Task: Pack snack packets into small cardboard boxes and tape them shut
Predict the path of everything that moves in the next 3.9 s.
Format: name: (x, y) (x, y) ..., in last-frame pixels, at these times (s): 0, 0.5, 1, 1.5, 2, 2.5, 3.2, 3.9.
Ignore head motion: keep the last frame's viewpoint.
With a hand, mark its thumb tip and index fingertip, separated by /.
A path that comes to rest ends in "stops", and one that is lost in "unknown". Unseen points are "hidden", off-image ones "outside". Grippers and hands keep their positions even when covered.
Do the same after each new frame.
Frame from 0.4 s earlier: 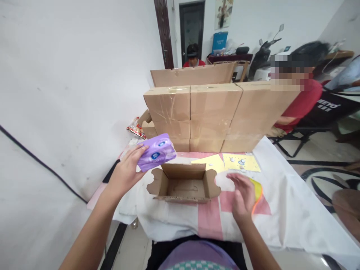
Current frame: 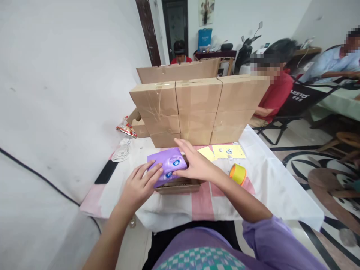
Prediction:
small cardboard box: (179, 182) (179, 182) (174, 175) (174, 177) (173, 170) (174, 176) (177, 175) (176, 173)
purple packet: (167, 165) (170, 163) (172, 174) (173, 178) (167, 162) (168, 168) (175, 174) (174, 174)
left hand: (153, 179)/(163, 172) (176, 190)/(178, 187) (167, 193)/(171, 190) (169, 200)/(173, 197) (168, 194)/(172, 191) (167, 192)/(173, 190) (168, 195)/(173, 194) (172, 196)/(176, 195)
right hand: (174, 174)/(173, 143) (176, 166)/(179, 146) (175, 170)/(168, 170) (178, 185)/(170, 172) (176, 163)/(164, 160) (177, 166)/(162, 166) (176, 162)/(167, 163) (176, 176)/(174, 169)

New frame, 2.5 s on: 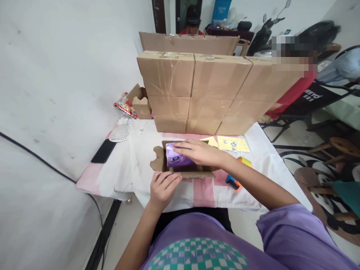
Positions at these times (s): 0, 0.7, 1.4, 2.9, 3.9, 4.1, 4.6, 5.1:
purple packet: (180, 155) (187, 162) (182, 161) (188, 160) hidden hidden hidden hidden
orange and blue tape dispenser with yellow roll: (239, 173) (239, 173) (239, 173) (239, 173) (239, 174) (236, 174) (230, 178) (216, 185)
left hand: (175, 179)/(182, 178) (176, 182)/(182, 182) (180, 183)/(184, 183) (170, 172)/(155, 154) (178, 162)/(182, 156) (184, 163)/(183, 156) (184, 166)/(182, 155) (215, 199)/(215, 193)
right hand: (188, 154)/(172, 152) (188, 150)/(177, 149) (183, 163)/(180, 156) (215, 158)/(207, 154) (244, 175)/(247, 169) (249, 174)/(252, 172) (240, 176)/(235, 173) (241, 195)/(224, 187)

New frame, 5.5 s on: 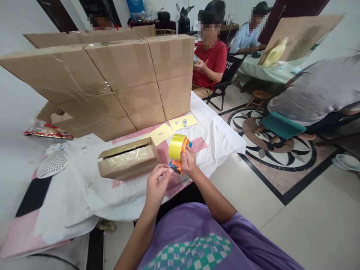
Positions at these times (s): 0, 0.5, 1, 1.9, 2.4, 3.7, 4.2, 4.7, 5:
orange and blue tape dispenser with yellow roll: (179, 153) (182, 156) (180, 163) (187, 173) (191, 178) (189, 138) stops
left hand: (171, 170)/(173, 173) (181, 177)/(179, 181) (178, 186)/(176, 191) (183, 192)/(181, 199) (188, 198)/(183, 204) (156, 169)/(148, 163) (148, 173)/(135, 164) (144, 161)/(134, 145) (145, 161)/(140, 148)
right hand: (183, 153)/(179, 158) (191, 147)/(186, 156) (187, 153)/(184, 162) (197, 159)/(190, 163) (201, 164)/(195, 166) (164, 159)/(164, 155) (147, 160)/(148, 163) (139, 142)/(142, 144) (144, 143)/(144, 145)

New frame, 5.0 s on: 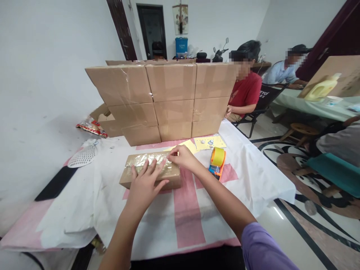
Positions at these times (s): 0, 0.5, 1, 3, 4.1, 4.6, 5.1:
small cardboard box: (150, 170) (150, 171) (150, 169) (147, 178) hidden (231, 122) (231, 122)
small cardboard box: (105, 121) (105, 121) (105, 121) (105, 121) (105, 121) (95, 113) (70, 103)
left hand: (165, 178)/(164, 161) (165, 179)/(165, 167) (165, 180)/(168, 170) unknown
right hand: (169, 157)/(168, 159) (167, 159)/(175, 153) (175, 158)/(174, 157) (156, 212)/(166, 177) unknown

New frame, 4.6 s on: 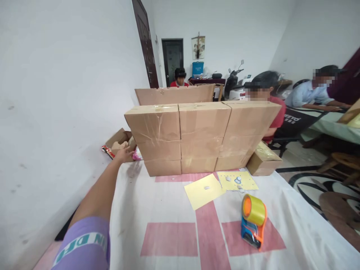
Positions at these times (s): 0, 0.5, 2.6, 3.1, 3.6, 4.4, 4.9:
small cardboard box: (122, 144) (104, 141) hidden (174, 215) (172, 227) (174, 234) (174, 225)
red and clear snack packet: (109, 152) hidden hidden hidden (137, 173) (170, 190) (159, 201)
left hand: (133, 145)/(130, 143) (101, 144)/(96, 146) unknown

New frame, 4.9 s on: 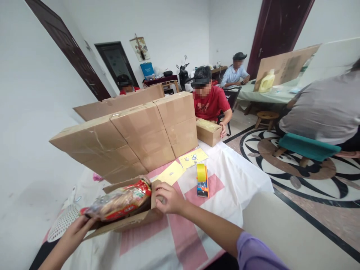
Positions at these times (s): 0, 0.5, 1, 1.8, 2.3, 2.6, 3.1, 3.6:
orange and blue tape dispenser with yellow roll: (202, 180) (202, 180) (202, 180) (202, 180) (202, 180) (202, 180) (202, 179) (192, 197)
small cardboard box: (127, 210) (126, 208) (139, 198) (139, 200) (143, 199) (145, 201) (145, 202) (141, 209)
red and clear snack packet: (119, 202) (125, 204) (140, 197) (137, 192) hidden hidden hidden hidden
left hand: (98, 217)/(95, 221) (98, 208)/(93, 196) (126, 202)/(130, 193) (121, 203)/(114, 192) (140, 213)/(136, 196) (144, 214)/(137, 198) (144, 210)/(138, 196) (166, 208)/(166, 202)
right hand: (156, 201)/(155, 199) (158, 199)/(156, 197) (161, 193)/(158, 184) (153, 186)/(152, 176) (159, 193)/(155, 190) (182, 177)/(181, 171) (198, 173)/(198, 174) (196, 188)/(190, 193)

